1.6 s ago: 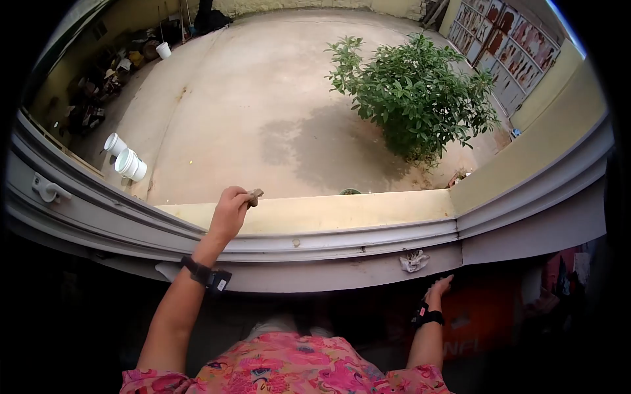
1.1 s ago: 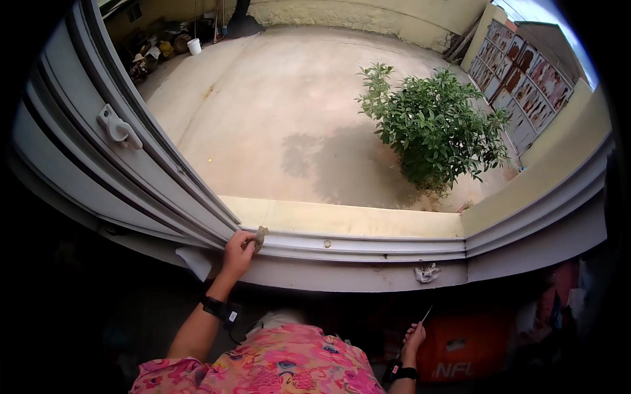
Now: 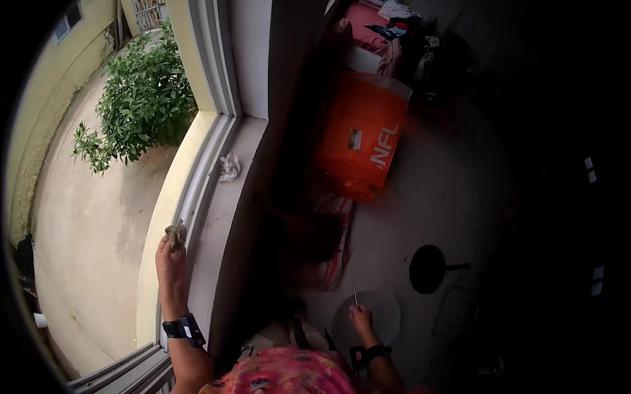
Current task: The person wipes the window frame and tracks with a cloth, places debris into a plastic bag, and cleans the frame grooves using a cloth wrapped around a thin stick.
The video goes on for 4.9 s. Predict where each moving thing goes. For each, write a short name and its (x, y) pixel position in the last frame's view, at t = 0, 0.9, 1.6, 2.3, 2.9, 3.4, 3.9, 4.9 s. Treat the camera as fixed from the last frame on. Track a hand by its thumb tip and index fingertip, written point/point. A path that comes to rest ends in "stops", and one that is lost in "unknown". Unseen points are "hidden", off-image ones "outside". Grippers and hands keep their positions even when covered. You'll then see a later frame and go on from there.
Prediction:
dirty gray-brown crumpled wipe: (175, 234) (245, 206) (298, 177) (325, 163) (356, 226) (394, 227) (411, 224) (398, 240)
thin metal stick: (357, 302) (398, 331) (423, 213) (392, 196) (369, 183) (353, 162) (367, 156) (426, 132)
orange plastic bag: (350, 184) (350, 184) (350, 184) (350, 184) (350, 184) (344, 179) (371, 173) (413, 189)
left hand: (170, 237)/(174, 230) (238, 205)/(243, 196) (294, 178)/(294, 173) (326, 166)/(321, 164) (357, 227)/(352, 230) (395, 228)/(391, 232) (414, 227)/(408, 228) (402, 247)/(395, 245)
right hand: (352, 305)/(351, 311) (391, 331)/(390, 335) (423, 215)/(423, 221) (402, 184)/(404, 188) (374, 182)/(376, 185) (363, 172)/(363, 169) (377, 163)/(373, 161) (432, 159)/(433, 158)

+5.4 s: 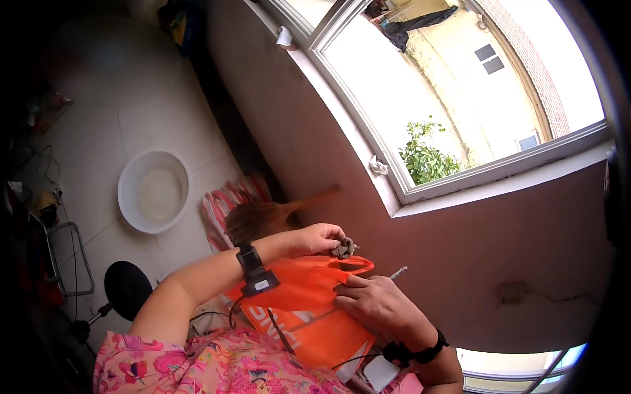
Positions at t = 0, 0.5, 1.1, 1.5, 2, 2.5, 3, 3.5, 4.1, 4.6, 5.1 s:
white crumpled cloth: (379, 165) (379, 165) (379, 165) (379, 165) (379, 165) (379, 165) (379, 165) (379, 165) (377, 167) (384, 181) (399, 198)
thin metal stick: (375, 288) (361, 301) (333, 282) (339, 254) (312, 207) (277, 157) (242, 137) (234, 84) (224, 25) (264, 22) (248, 35)
orange plastic bag: (306, 281) (288, 285) (263, 246) (255, 245) (232, 206) (220, 160) (215, 116) stops
left hand: (342, 245)/(347, 245) (278, 279)/(280, 273) (218, 223)/(217, 203) (193, 217)/(187, 216) (191, 174)/(179, 169) (194, 121)/(185, 118) (188, 116)/(188, 112) (240, 78)/(246, 76) (231, 20)/(237, 23) (271, 22)/(271, 26) (252, 33)/(247, 39)
right hand: (347, 308)/(349, 304) (346, 315)/(352, 313) (324, 295)/(325, 292) (328, 259)/(329, 258) (291, 205)/(290, 204) (261, 152)/(260, 151) (240, 137)/(243, 137) (236, 90)/(238, 94) (372, 159)/(382, 163) (385, 176)/(389, 178) (403, 193)/(402, 196)

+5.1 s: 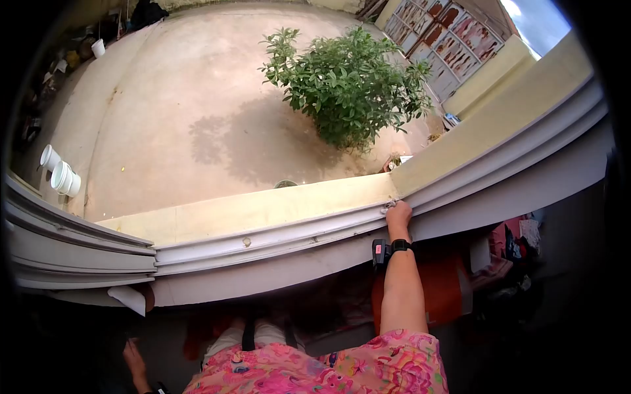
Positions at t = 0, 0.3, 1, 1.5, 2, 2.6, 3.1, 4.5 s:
white crumpled cloth: (390, 206) (374, 211) (314, 228) (395, 205) (344, 214) (372, 208) (392, 204) (385, 208)
left hand: (130, 340)/(135, 340) (115, 334)/(122, 336) (120, 339)/(128, 339) (123, 341)/(130, 341) (123, 338)/(130, 340) (117, 338)/(124, 340) (121, 343)/(129, 346) (130, 350)/(133, 349)
right hand: (394, 206)/(394, 206) (349, 218)/(352, 220) (319, 227)/(314, 220) (394, 205)/(395, 206) (344, 218)/(344, 219) (405, 199)/(404, 199) (392, 207)/(395, 207) (388, 209)/(390, 210)

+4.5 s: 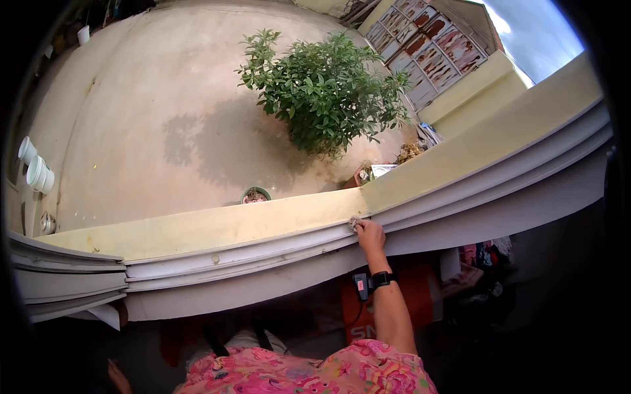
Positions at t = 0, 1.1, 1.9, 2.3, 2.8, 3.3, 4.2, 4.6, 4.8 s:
white crumpled cloth: (355, 224) (428, 194) (378, 215) (372, 218) (336, 225) (364, 216) (327, 227) (315, 229) (297, 234)
thin metal stick: hidden hidden hidden hidden hidden hidden hidden (91, 344) (131, 342)
left hand: (108, 361)/(111, 360) (103, 347)/(109, 347) (104, 348)/(103, 344) (107, 351)/(110, 349) (104, 348)/(108, 346) (104, 346)/(107, 344) (101, 347)/(100, 344) (93, 348)/(93, 342) (132, 342)/(132, 347)
right hand: (358, 225)/(360, 226) (428, 201)/(432, 202) (380, 218)/(379, 219) (374, 221)/(377, 223) (332, 231)/(333, 235) (368, 217)/(369, 214) (328, 230)/(328, 229) (313, 233)/(313, 231) (301, 237)/(299, 235)

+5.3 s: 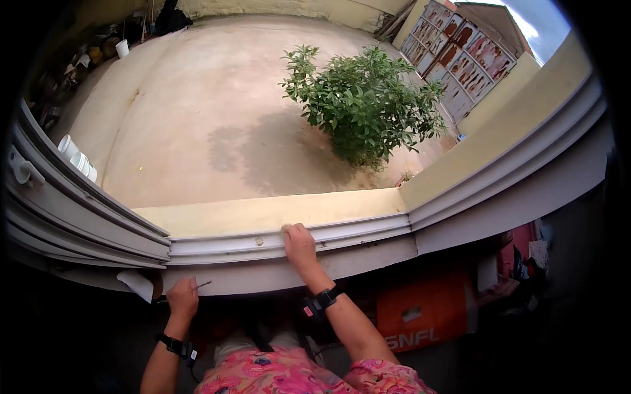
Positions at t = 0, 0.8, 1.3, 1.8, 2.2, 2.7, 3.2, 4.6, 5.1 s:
white crumpled cloth: (286, 229) (270, 232) (218, 235) (222, 234) (189, 236) (177, 237) (187, 236) (291, 228) (403, 219)
right hand: (286, 233)/(285, 230) (274, 233)/(273, 229) (218, 235)/(219, 235) (221, 236)/(222, 235) (190, 237)/(193, 238) (175, 234)/(176, 234) (187, 236)/(191, 235) (292, 230)/(293, 230) (403, 218)/(406, 218)

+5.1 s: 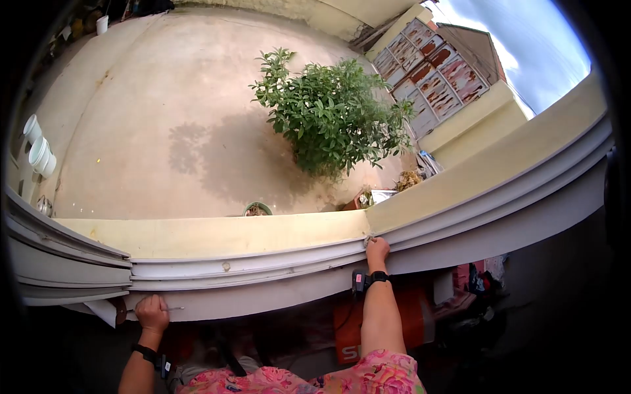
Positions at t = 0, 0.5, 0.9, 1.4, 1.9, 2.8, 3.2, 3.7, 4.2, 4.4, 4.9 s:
white crumpled cloth: (369, 240) (337, 245) (300, 249) (374, 236) (375, 239) (356, 244) (339, 247) (362, 239) (351, 244) (354, 244) (210, 265)
right hand: (369, 240)/(371, 239) (275, 257)/(277, 259) (304, 253)/(305, 250) (374, 239)/(373, 240) (376, 241)/(377, 241) (358, 243)/(357, 244) (345, 244)/(346, 242) (359, 241)/(361, 241) (350, 243)/(353, 243) (351, 244)/(356, 245) (208, 265)/(215, 262)

